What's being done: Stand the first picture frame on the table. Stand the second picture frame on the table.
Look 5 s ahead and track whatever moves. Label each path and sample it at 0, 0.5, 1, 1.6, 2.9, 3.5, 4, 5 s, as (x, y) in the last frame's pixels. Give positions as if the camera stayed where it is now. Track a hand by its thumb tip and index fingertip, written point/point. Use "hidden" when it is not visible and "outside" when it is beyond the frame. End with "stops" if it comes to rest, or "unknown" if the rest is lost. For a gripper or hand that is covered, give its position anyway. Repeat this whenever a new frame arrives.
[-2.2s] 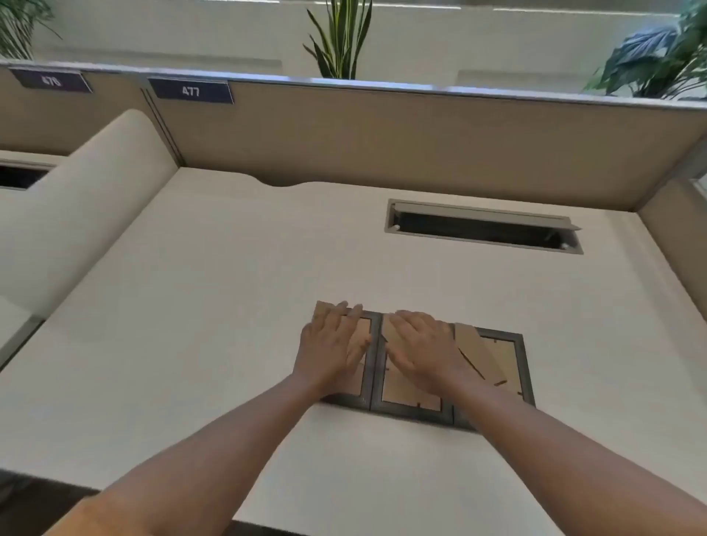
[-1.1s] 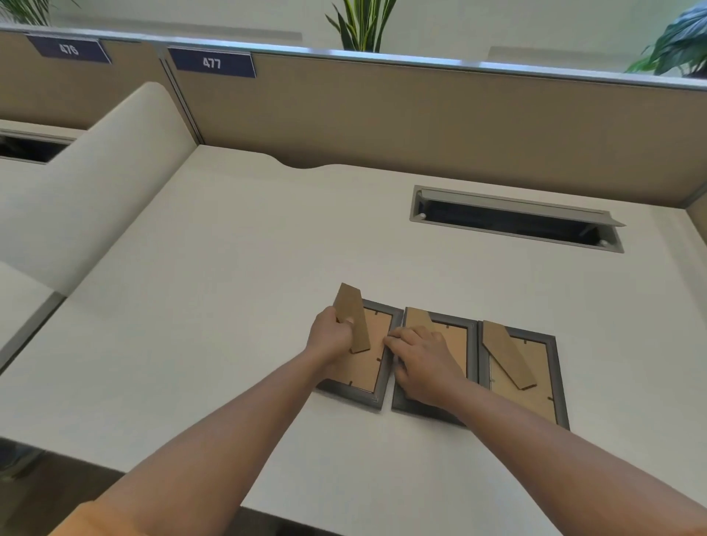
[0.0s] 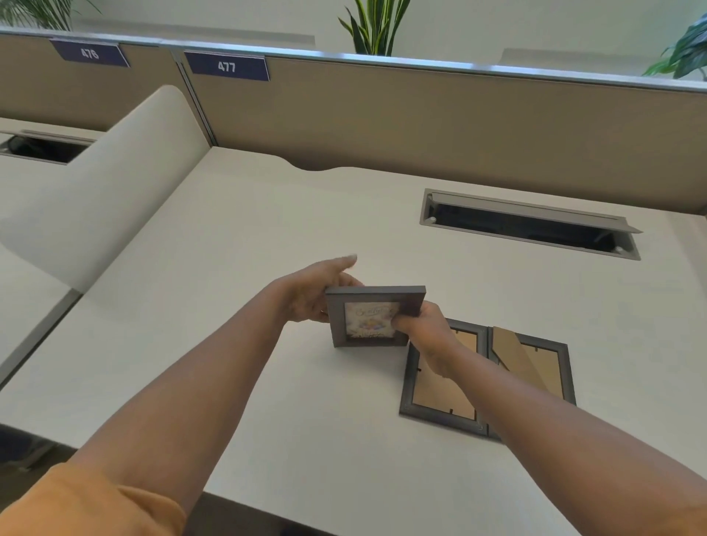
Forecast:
brown picture frame with birthday print: (373, 316) (360, 299) (343, 300) stops
black picture frame with colorful flower print: (446, 377) (446, 377) (446, 377) (446, 377) (448, 372) (448, 372) (435, 362) (453, 313)
left hand: (357, 257)/(364, 297) (347, 255)/(352, 276) (323, 248)/(335, 276) (323, 248)/(333, 273) (418, 339)/(420, 333) (429, 338)/(426, 340) (427, 308)/(425, 312) (475, 272)/(459, 286)
right hand: (393, 326)/(383, 311) (377, 307)/(370, 292) (361, 307)/(354, 292) (360, 310)/(354, 293) (445, 359)/(452, 339) (438, 364)/(447, 341) (497, 365)/(470, 331) (463, 329)/(458, 310)

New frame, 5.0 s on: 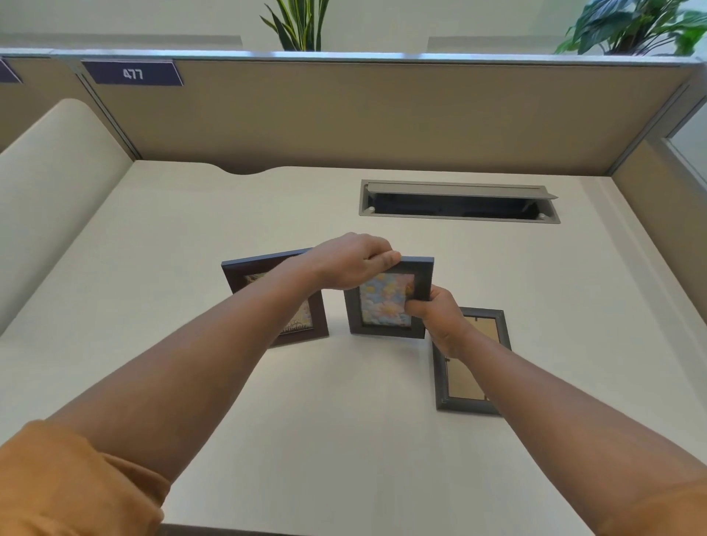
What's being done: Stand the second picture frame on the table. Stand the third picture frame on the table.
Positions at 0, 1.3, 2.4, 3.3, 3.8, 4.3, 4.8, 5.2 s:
black picture frame with colorful flower print: (388, 297) (364, 288) (374, 292) stops
dark picture frame with green donut print: (473, 360) (473, 360) (473, 360) (477, 362) (476, 362) (467, 337) (466, 319) (482, 310)
left hand: (398, 255)/(388, 270) (330, 260)/(340, 252) (342, 263)/(351, 252) (447, 328)/(443, 325) (446, 349)/(449, 346) (463, 297)/(460, 295) (472, 292)/(454, 282) (510, 263)/(470, 278)
right hand: (402, 311)/(396, 293) (380, 292)/(378, 279) (390, 293)/(389, 281) (471, 341)/(472, 333) (465, 357)/(479, 353) (518, 347)/(499, 320) (491, 330)/(483, 307) (494, 326)/(489, 305)

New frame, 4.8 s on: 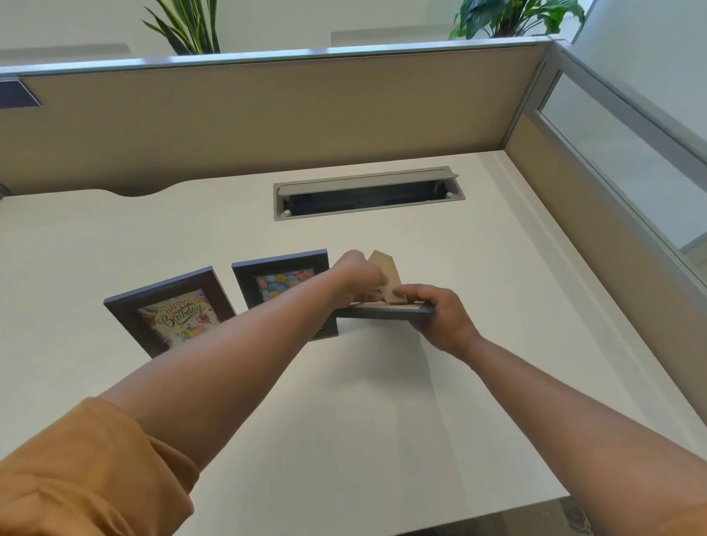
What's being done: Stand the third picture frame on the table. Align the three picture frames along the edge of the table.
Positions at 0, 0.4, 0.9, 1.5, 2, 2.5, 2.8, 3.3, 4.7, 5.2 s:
black picture frame with colorful flower print: (287, 294) (287, 294) (287, 294) (287, 294) (287, 294) (287, 294) (288, 301) (288, 300) (96, 216) (61, 238)
dark picture frame with green donut print: (383, 307) (394, 296) (397, 293) (396, 291) stops
left hand: (384, 280)/(368, 273) (409, 246)/(381, 267) (383, 251)/(372, 256) (375, 252)/(377, 243) (378, 255)/(378, 236) (349, 261)/(345, 235) (283, 276)/(287, 254) (264, 274)/(281, 259) outside/(71, 195) outside/(36, 220)
right hand: (408, 313)/(396, 293) (409, 309)/(402, 289) (409, 303)/(401, 283) (410, 299)/(404, 280) (412, 294)/(418, 264) (359, 276)/(365, 234) (316, 282)/(315, 236) (308, 285)/(308, 267) (122, 222)/(114, 210) (94, 239)/(76, 230)

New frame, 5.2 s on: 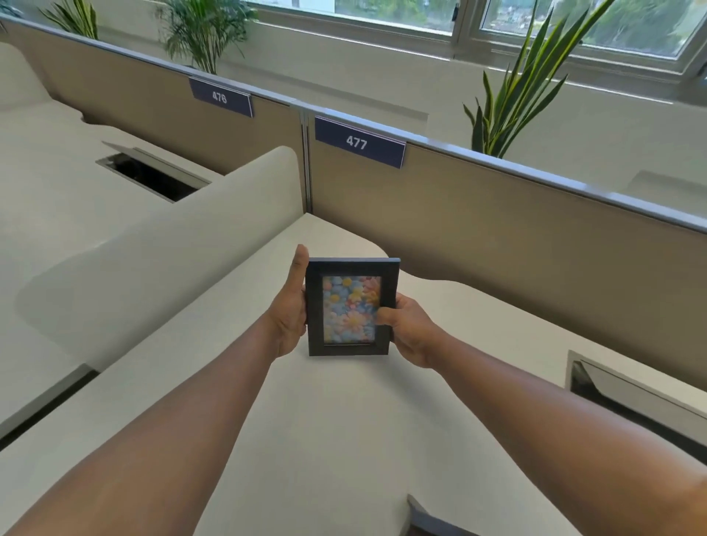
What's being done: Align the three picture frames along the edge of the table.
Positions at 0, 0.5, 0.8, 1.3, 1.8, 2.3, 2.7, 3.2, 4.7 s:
brown picture frame with birthday print: (435, 525) (435, 525) (435, 525) (435, 525) (435, 525) (435, 525) (435, 525) outside (456, 378)
black picture frame with colorful flower print: (351, 307) (350, 295) (344, 295) (341, 295) (336, 294) stops
left hand: (303, 249)/(346, 280) (309, 239)/(344, 265) (303, 240)/(339, 266) (297, 241)/(332, 266) (292, 240)/(326, 265) (284, 252)/(307, 278) (351, 335)/(343, 358) outside (407, 368)/(421, 343)
right hand: (373, 321)/(364, 302) (366, 304)/(362, 289) (360, 303)/(356, 289) (356, 300)/(352, 288) (351, 301)/(349, 288) (372, 319)/(377, 290) (428, 402)/(417, 379) (552, 518)/outside (487, 401)/(478, 376)

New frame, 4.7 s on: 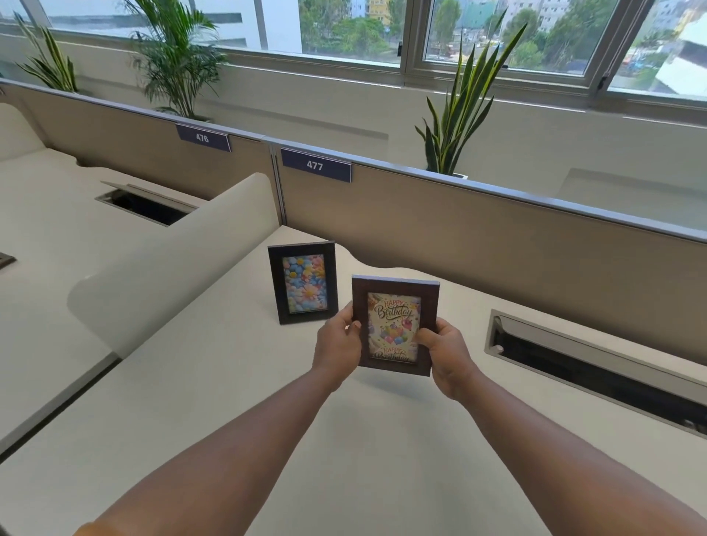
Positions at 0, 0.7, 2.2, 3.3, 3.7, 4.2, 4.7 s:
brown picture frame with birthday print: (393, 326) (375, 289) (371, 281) stops
dark picture frame with green donut print: outside outside outside outside outside outside (656, 488)
left hand: (353, 317)/(363, 301) (364, 320)/(343, 300) (362, 324)/(342, 310) (495, 454)/(501, 436) outside/(644, 527) (632, 520)/(651, 509) (555, 405)/(566, 368)
right hand: (412, 336)/(406, 320) (386, 289)/(381, 279) (383, 283)/(380, 274) (506, 413)/(500, 411) (667, 489)/(660, 508) outside (600, 462)/(599, 440)

